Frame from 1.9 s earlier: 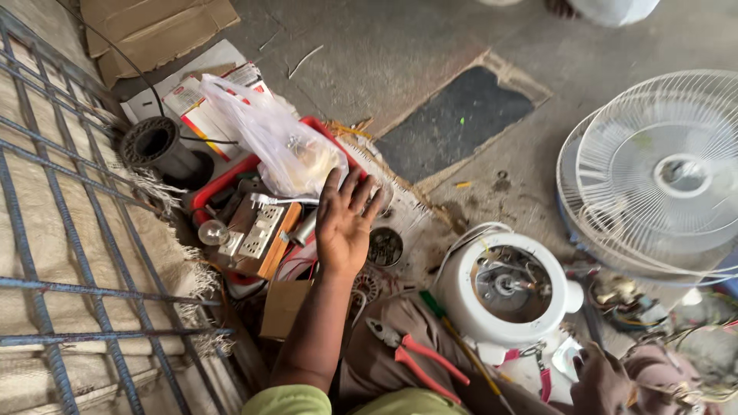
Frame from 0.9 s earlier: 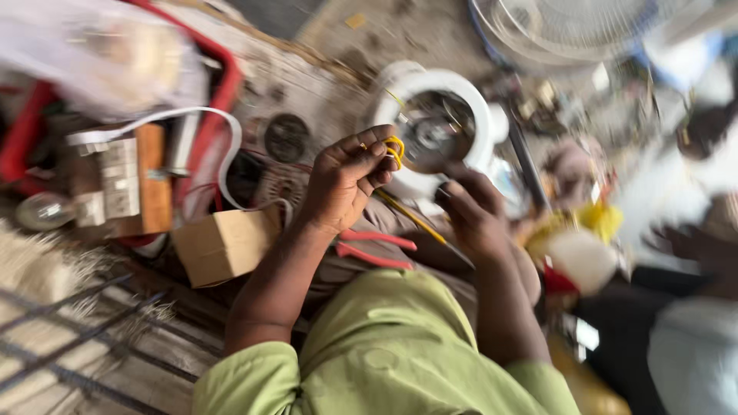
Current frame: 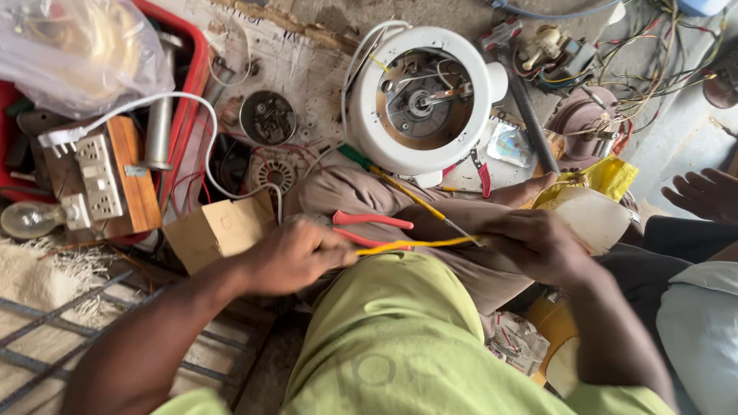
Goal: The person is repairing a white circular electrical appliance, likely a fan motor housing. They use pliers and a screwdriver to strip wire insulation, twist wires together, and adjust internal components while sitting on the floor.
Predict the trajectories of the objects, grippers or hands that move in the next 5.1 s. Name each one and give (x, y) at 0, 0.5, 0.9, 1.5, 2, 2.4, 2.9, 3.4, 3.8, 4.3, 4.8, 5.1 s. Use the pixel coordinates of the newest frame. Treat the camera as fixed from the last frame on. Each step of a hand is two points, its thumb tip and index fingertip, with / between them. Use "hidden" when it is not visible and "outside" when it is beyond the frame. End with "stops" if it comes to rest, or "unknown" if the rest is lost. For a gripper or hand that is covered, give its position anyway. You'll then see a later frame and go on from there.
short yellow wire: (413, 243) (420, 275) (419, 265) (376, 226) (429, 226) (414, 240) (396, 235) (376, 188) (341, 191) (343, 158) (403, 182) (463, 167)
wire stripper with pink-red handles: (473, 166) (473, 166) (473, 166) (473, 166) (473, 166) (473, 166) (473, 166) (482, 165) (458, 169) (614, 222) (592, 298) (554, 279)
left hand: (355, 258)/(355, 254) (319, 273)/(327, 261) (319, 267)/(328, 264) (291, 176)/(302, 185) (300, 232)/(321, 214) (304, 241)/(305, 227) (413, 238)/(422, 250) (362, 201)/(372, 198) (333, 152)/(339, 149) (336, 182)/(346, 170) (396, 194)/(408, 185) (451, 188)/(459, 192)
right hand: (488, 243)/(481, 235) (527, 292)/(520, 286) (522, 268)/(515, 261) (489, 314)/(492, 325) (555, 235)/(547, 227) (515, 255)/(502, 245) (477, 215)/(472, 215) (482, 171)/(496, 166) (461, 181)/(466, 186) (584, 252)/(580, 242) (541, 298)/(547, 289) (504, 290)/(530, 251)

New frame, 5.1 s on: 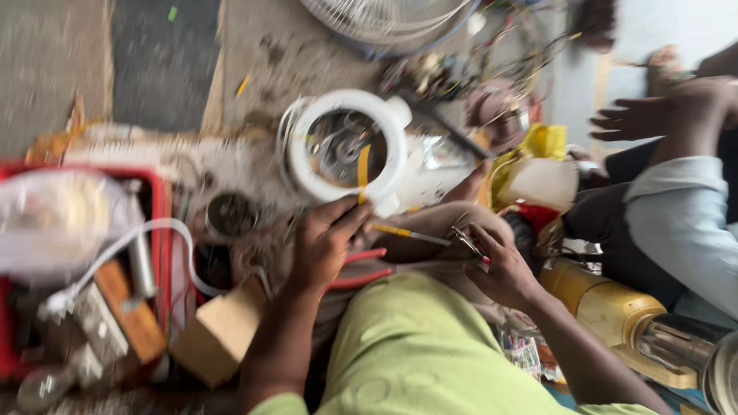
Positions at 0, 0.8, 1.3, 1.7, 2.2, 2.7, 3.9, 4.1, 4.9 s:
short yellow wire: (362, 190) (375, 209) (381, 206) (344, 198) (341, 191) (317, 177) (369, 172) (383, 166) (372, 176)
wire stripper with pink-red handles: (470, 247) (402, 218) (402, 219) (405, 220) (404, 221) (400, 219) (410, 207) (431, 204) (421, 209)
left hand: (361, 212)/(370, 211) (375, 214)/(382, 202) (384, 210)/(388, 201) (391, 212)/(390, 205) (387, 210)/(386, 205) (382, 202)/(379, 199) (406, 208)/(382, 211) (417, 198)/(387, 212) (431, 217)/(402, 216)
right hand: (471, 267)/(474, 223) (400, 250)/(398, 197) (403, 243)/(409, 187) (408, 238)/(407, 196) (407, 242)/(402, 201) (405, 242)/(398, 203) (405, 239)/(408, 196) (411, 223)/(415, 191) (419, 245)/(414, 192)

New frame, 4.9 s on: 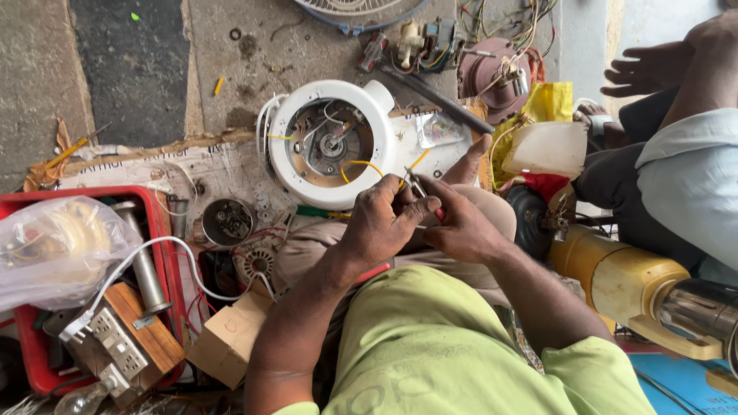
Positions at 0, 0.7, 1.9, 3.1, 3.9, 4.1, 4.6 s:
short yellow wire: (369, 164) (409, 164) (378, 166) (404, 174) (395, 159) (395, 161) (380, 140)
wire stripper with pink-red handles: (423, 196) (463, 204) (484, 220) (478, 222) (451, 209) stops
left hand: (434, 203)/(405, 203) (440, 198)/(402, 204) (397, 186)/(402, 174) (420, 192)/(416, 187) (421, 186)/(414, 185) (424, 186)/(418, 187) (446, 209)/(405, 204)
right hand: (425, 230)/(417, 174) (436, 227)/(437, 191) (441, 233)/(444, 201) (417, 246)/(436, 189) (415, 238)/(438, 183) (415, 237)/(433, 187) (442, 237)/(430, 193)

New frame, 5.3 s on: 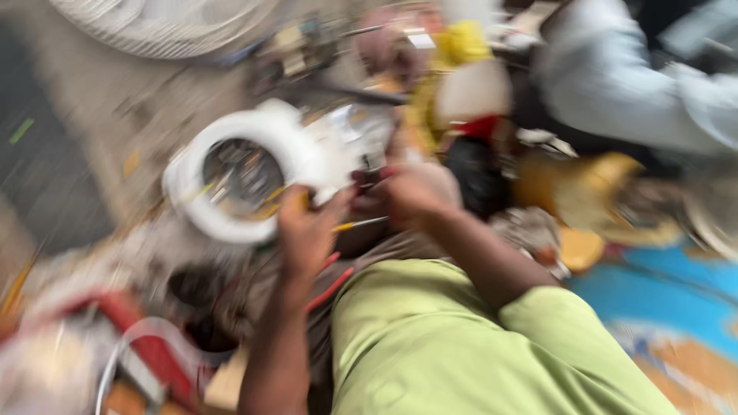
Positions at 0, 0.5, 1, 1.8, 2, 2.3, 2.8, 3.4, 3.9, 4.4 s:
short yellow wire: (302, 183) (314, 202) (366, 219) (337, 210) (344, 197) (415, 123) (397, 185) (377, 250) (366, 261) (354, 272)
wire stripper with pink-red handles: (369, 179) (442, 230) (503, 241) stops
left hand: (341, 193)/(326, 188) (288, 223)/(297, 204) (304, 255)/(316, 241) (325, 259)/(333, 248) (316, 273)/(321, 265) (316, 295)/(324, 289) (309, 261)/(310, 228) (288, 209)/(285, 200) (296, 198)/(290, 189) (302, 203)/(294, 185)
right hand: (379, 196)/(371, 175) (454, 239)/(429, 232) (397, 233)/(371, 200) (370, 155)/(346, 152) (399, 98)/(375, 98) (478, 32)/(449, 32) (333, 235)/(316, 236) (294, 231)/(279, 223) (299, 220)/(289, 217) (301, 228)/(293, 223)

